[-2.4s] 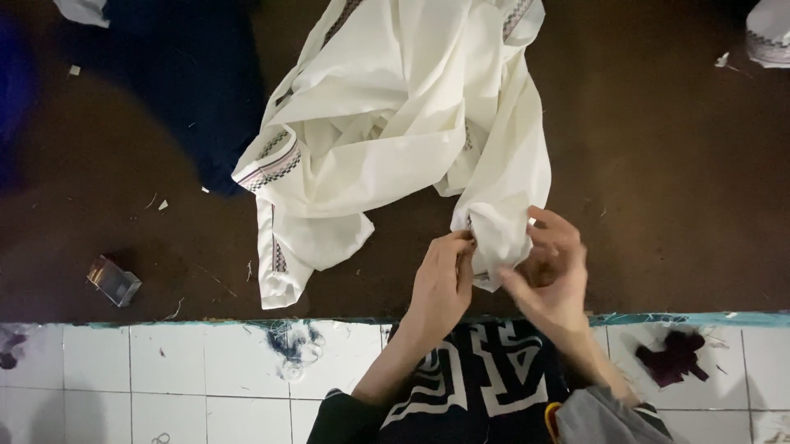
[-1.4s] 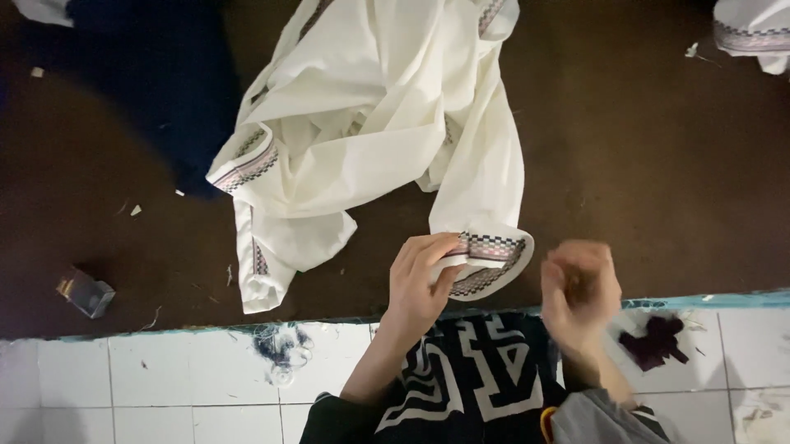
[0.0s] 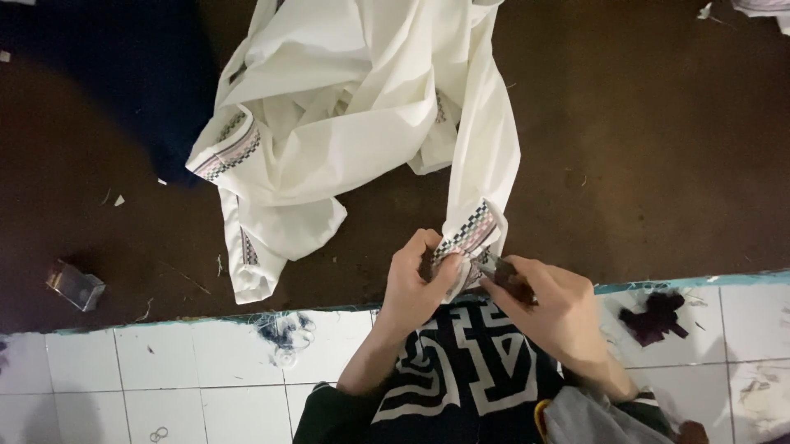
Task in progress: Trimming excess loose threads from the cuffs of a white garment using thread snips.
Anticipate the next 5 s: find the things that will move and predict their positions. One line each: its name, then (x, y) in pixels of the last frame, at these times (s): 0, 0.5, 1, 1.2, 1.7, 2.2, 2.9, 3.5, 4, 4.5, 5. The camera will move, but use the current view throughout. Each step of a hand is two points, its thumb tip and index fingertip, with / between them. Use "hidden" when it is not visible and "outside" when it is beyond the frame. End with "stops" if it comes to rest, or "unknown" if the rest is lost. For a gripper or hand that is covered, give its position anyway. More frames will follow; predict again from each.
thread snips: (506, 276) (507, 274) (522, 290) (513, 289) (517, 265) (520, 244) (541, 246) (526, 301) (545, 294) (527, 291) (522, 294)
left hand: (458, 258)/(450, 258) (467, 259)/(457, 265) (467, 257)/(457, 262) (472, 264)/(457, 264) (455, 256)/(447, 253) (506, 349)/(497, 357) (463, 266)/(474, 253) (477, 274)/(477, 248) (481, 264)/(477, 231) (480, 261)/(476, 233) (476, 266)/(467, 233)
right hand: (488, 286)/(505, 269) (487, 280)/(505, 262) (495, 282)/(503, 256) (488, 257)/(489, 247) (489, 311)/(478, 300) (483, 241)/(493, 254) (498, 244)/(513, 261) (498, 268)/(494, 260) (523, 280)/(515, 277) (513, 297)/(523, 281) (506, 296)/(517, 287)

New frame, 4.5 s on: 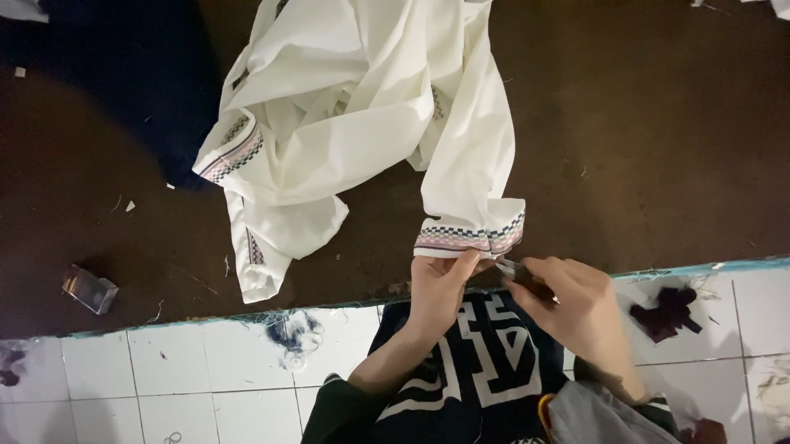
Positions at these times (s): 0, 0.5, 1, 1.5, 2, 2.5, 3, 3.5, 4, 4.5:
thread snips: (526, 279) (521, 281) (516, 277) (511, 272) (504, 273) (531, 281) (525, 274) (529, 280) (509, 281) (500, 272)
left hand: (478, 250)/(473, 223) (475, 256)/(465, 224) (475, 257)/(463, 223) (479, 256)/(465, 224) (475, 257)/(462, 224) (468, 252)/(459, 225) (470, 253)/(457, 227) (460, 248)/(446, 222) (462, 251)/(448, 226) (461, 249)/(456, 228)
right hand: (513, 285)/(521, 269) (506, 284)/(516, 275) (502, 279)/(516, 271) (498, 270)/(512, 268) (491, 269)/(505, 264) (500, 268)/(510, 258) (496, 263)/(489, 274) (498, 262)/(501, 253) (486, 254)/(484, 254) (477, 256)/(480, 266)

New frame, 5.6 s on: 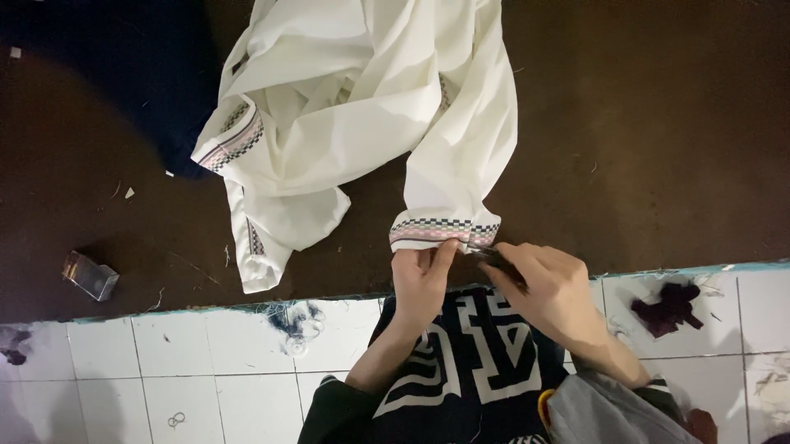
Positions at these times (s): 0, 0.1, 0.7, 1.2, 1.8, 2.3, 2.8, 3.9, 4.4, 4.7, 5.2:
thread snips: (499, 263) (500, 263) (499, 265) (516, 278) (527, 270) (531, 254) hidden (517, 296) (506, 272) (505, 270) (504, 277)
left hand: (455, 243)/(449, 232) (456, 246)/(448, 232) (458, 244)/(455, 242) (463, 249)/(462, 228) (476, 266)/(469, 241) (475, 256)/(474, 251) (427, 245)/(421, 235) (428, 257)/(437, 226) (424, 258)/(433, 222) (407, 253)/(420, 218) (403, 252)/(418, 214)
right hand: (487, 263)/(495, 251) (486, 265)/(494, 252) (484, 267)/(491, 256) (484, 260)/(484, 254) (502, 257)/(493, 253) (504, 246)/(494, 240) (477, 291)/(471, 293) (491, 293)/(496, 259) (491, 283)/(509, 257) (484, 275)/(507, 259) (486, 280)/(502, 270)

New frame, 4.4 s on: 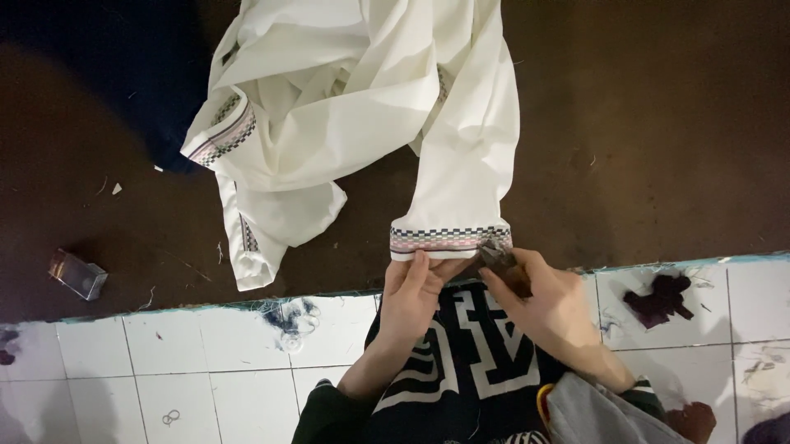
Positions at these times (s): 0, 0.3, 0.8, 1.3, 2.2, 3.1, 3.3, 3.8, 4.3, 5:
thread snips: (505, 266) (504, 265) (503, 272) (504, 267) (503, 261) (501, 258) (524, 264) (487, 249) (505, 260) (495, 264)
left hand: (422, 253)/(431, 217) (405, 249)/(418, 213) (401, 247)/(416, 208) (406, 258)/(423, 217) (434, 250)/(441, 213) (424, 248)/(427, 211) (428, 249)/(428, 210) (464, 261)/(454, 226) (449, 238)/(441, 204) (455, 240)/(442, 206)
right hand: (489, 279)/(508, 252) (482, 270)/(505, 254) (485, 275)/(500, 265) (483, 269)/(500, 262) (481, 259)/(494, 253) (479, 260)/(493, 254) (490, 255)/(498, 235) (474, 241)/(482, 236) (488, 266)/(497, 244) (478, 269)/(500, 265)

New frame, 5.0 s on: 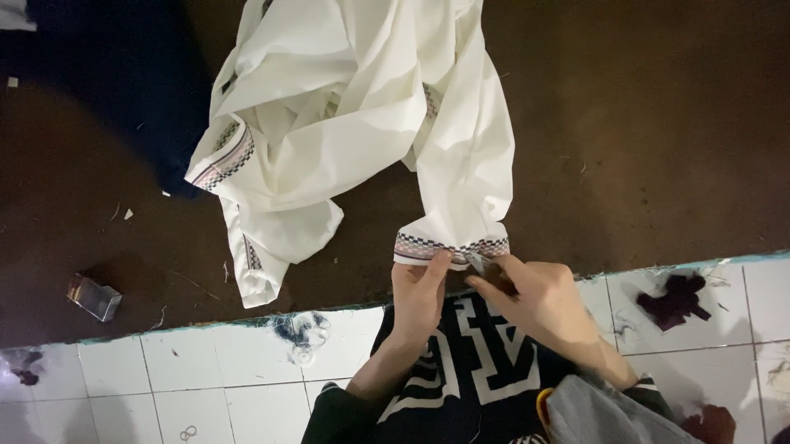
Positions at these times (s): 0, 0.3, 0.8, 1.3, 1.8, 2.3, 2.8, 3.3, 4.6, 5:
thread snips: (492, 274) (491, 274) (497, 270) (508, 267) (501, 268) (499, 262) (498, 267) (491, 263) (501, 265) (498, 263)
left hand: (450, 252)/(437, 219) (451, 255)/(438, 224) (446, 254)/(433, 224) (440, 252)/(433, 223) (424, 251)/(424, 221) (422, 245)/(429, 232) (423, 251)/(423, 226) (421, 242)/(438, 255) (416, 244)/(426, 238) (422, 246)/(427, 232)
right hand: (475, 280)/(497, 275) (471, 277)/(501, 287) (479, 275)/(504, 275) (487, 277)/(502, 278) (488, 281)/(503, 257) (481, 267)/(503, 255) (477, 276)/(495, 262) stops

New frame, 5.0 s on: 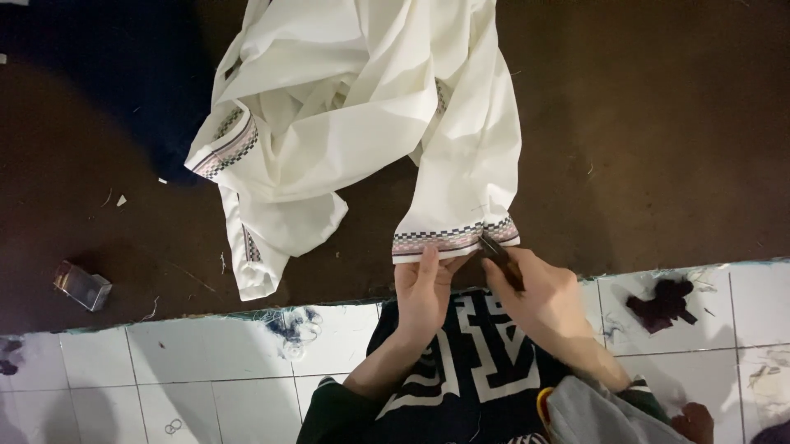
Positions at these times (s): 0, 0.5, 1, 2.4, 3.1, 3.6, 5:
thread snips: (502, 261) (507, 263) (505, 261) (510, 262) (527, 268) (521, 267) (501, 278)
left hand: (429, 242)/(435, 228) (423, 243)/(434, 219) (417, 246)/(434, 233) (443, 256)/(433, 220) (421, 242)/(441, 219) (424, 247)/(437, 219) (469, 264)/(459, 234)
right hand: (485, 264)/(498, 258) (493, 267)/(508, 255) (484, 265)/(502, 257) (490, 247)/(496, 238) (512, 275)/(517, 253) (515, 271)/(516, 258) (488, 288)/(504, 270)

